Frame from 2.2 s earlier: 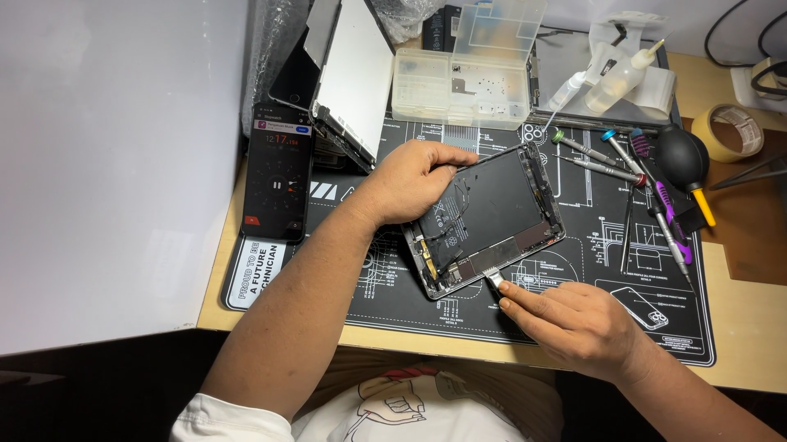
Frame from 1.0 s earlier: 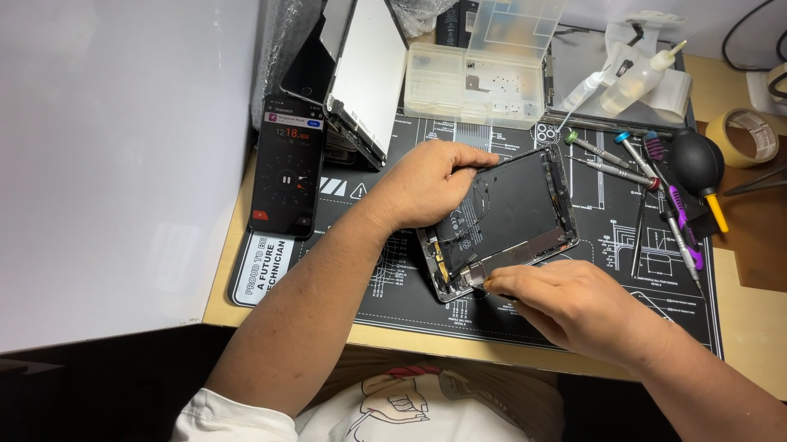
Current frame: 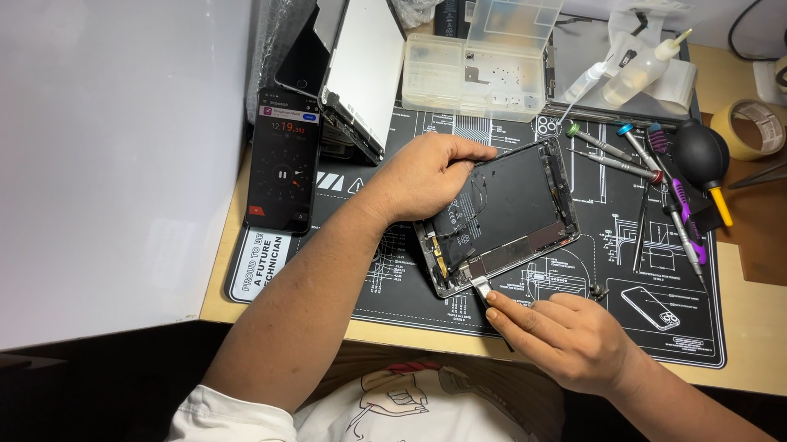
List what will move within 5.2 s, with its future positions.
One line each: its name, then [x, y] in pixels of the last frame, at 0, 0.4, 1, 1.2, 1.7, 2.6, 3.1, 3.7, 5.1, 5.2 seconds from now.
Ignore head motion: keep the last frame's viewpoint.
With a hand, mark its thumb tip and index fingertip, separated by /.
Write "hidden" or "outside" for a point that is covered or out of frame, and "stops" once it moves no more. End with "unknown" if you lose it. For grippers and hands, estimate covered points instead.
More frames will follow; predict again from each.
flat metal pry tool with black and gold handle: [492, 304] [491, 305] [490, 306] [490, 306] [491, 307] [492, 304] [495, 286] [499, 304] stops
right hand: [514, 323]/[493, 311] [509, 327]/[490, 314] [505, 340]/[489, 319] [503, 343]/[491, 319] [504, 343]/[489, 319] [510, 341]/[493, 313] [523, 303]/[502, 286] [523, 332]/[501, 314] [514, 348]/[502, 316] [514, 348]/[502, 316]

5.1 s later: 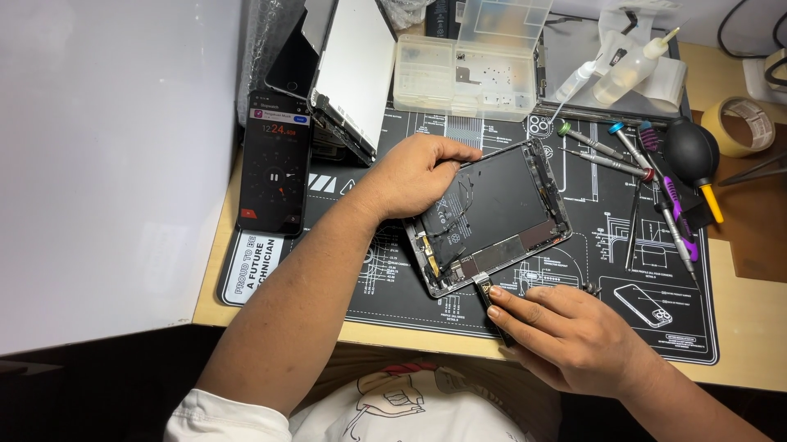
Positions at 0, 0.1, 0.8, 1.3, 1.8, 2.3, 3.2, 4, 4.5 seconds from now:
opened tablet body with exposed battery: [487, 217] [487, 217] [489, 228] [489, 230] [486, 231] [489, 233] [493, 224] stops
flat metal pry tool with black and gold handle: [491, 301] [490, 301] [543, 250] [581, 214] [572, 208] [580, 201] [658, 225] [640, 240] [612, 257]
left hand: [450, 162]/[482, 156] [449, 162]/[481, 157] [448, 179]/[480, 167] [450, 182]/[480, 170] [448, 182]/[478, 171] [449, 182]/[479, 172] [463, 171]/[487, 155] stops
right hand: [506, 344]/[493, 313] [506, 344]/[493, 313] [573, 282]/[555, 276] [555, 212]/[585, 209] [556, 202]/[565, 199] [559, 204]/[571, 200] [673, 223]/[628, 203] [621, 249]/[610, 225] [594, 261]/[587, 245]

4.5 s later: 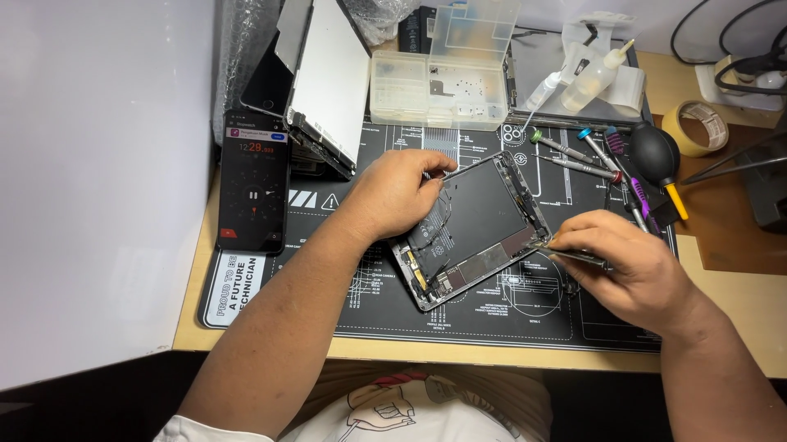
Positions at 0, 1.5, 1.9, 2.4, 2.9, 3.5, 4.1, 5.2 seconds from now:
opened tablet body with exposed battery: [469, 230] [466, 227] [467, 228] [467, 228] [467, 230] [466, 233] [467, 232] [457, 214]
flat metal pry tool with black and gold handle: [578, 257] [484, 292] [484, 297] [485, 299] [485, 300] [486, 300] [486, 298] [491, 295]
left hand: [433, 180]/[454, 168] [445, 175]/[463, 166] [439, 177]/[457, 171] [437, 178]/[456, 174] [436, 179]/[455, 175] [432, 184]/[447, 182] [435, 184]/[448, 183] [401, 198]/[414, 176]
right hand: [562, 261]/[554, 247] [510, 303]/[492, 295] [501, 325]/[490, 307] [491, 338]/[487, 310] [490, 337]/[487, 311] [495, 337]/[489, 308] [493, 337]/[488, 308] [495, 328]/[495, 305]

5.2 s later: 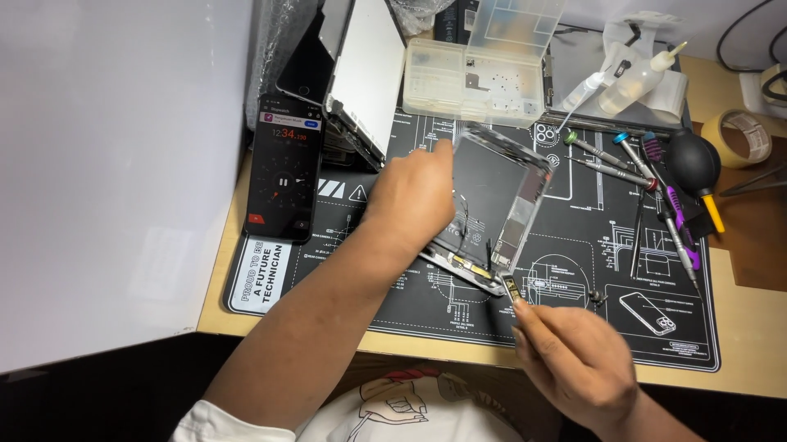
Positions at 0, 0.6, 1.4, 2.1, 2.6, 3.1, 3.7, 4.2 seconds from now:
opened tablet body with exposed battery: [480, 211] [472, 225] [471, 224] [472, 226] [472, 223] [473, 239] [470, 228] [471, 228]
flat metal pry tool with black and gold handle: [514, 296] [529, 300] [524, 296] [594, 260] stops
thin black spudger stick: [637, 235] [637, 235] [637, 235] [637, 235] [637, 220] [629, 220] [597, 274] [552, 283]
left hand: [423, 191]/[437, 169] [433, 195]/[442, 172] [432, 189]/[454, 193] [446, 189]/[456, 189] [462, 175]/[462, 138] [458, 172]/[450, 158] [451, 159]/[448, 150] [451, 160]/[448, 149]
right hand: [518, 330]/[520, 307] [536, 328]/[536, 308] [534, 320]/[530, 299] [645, 241]/[656, 235] [644, 238]/[645, 241] [632, 238]/[641, 248] [609, 308]/[600, 279] [569, 324]/[562, 287]

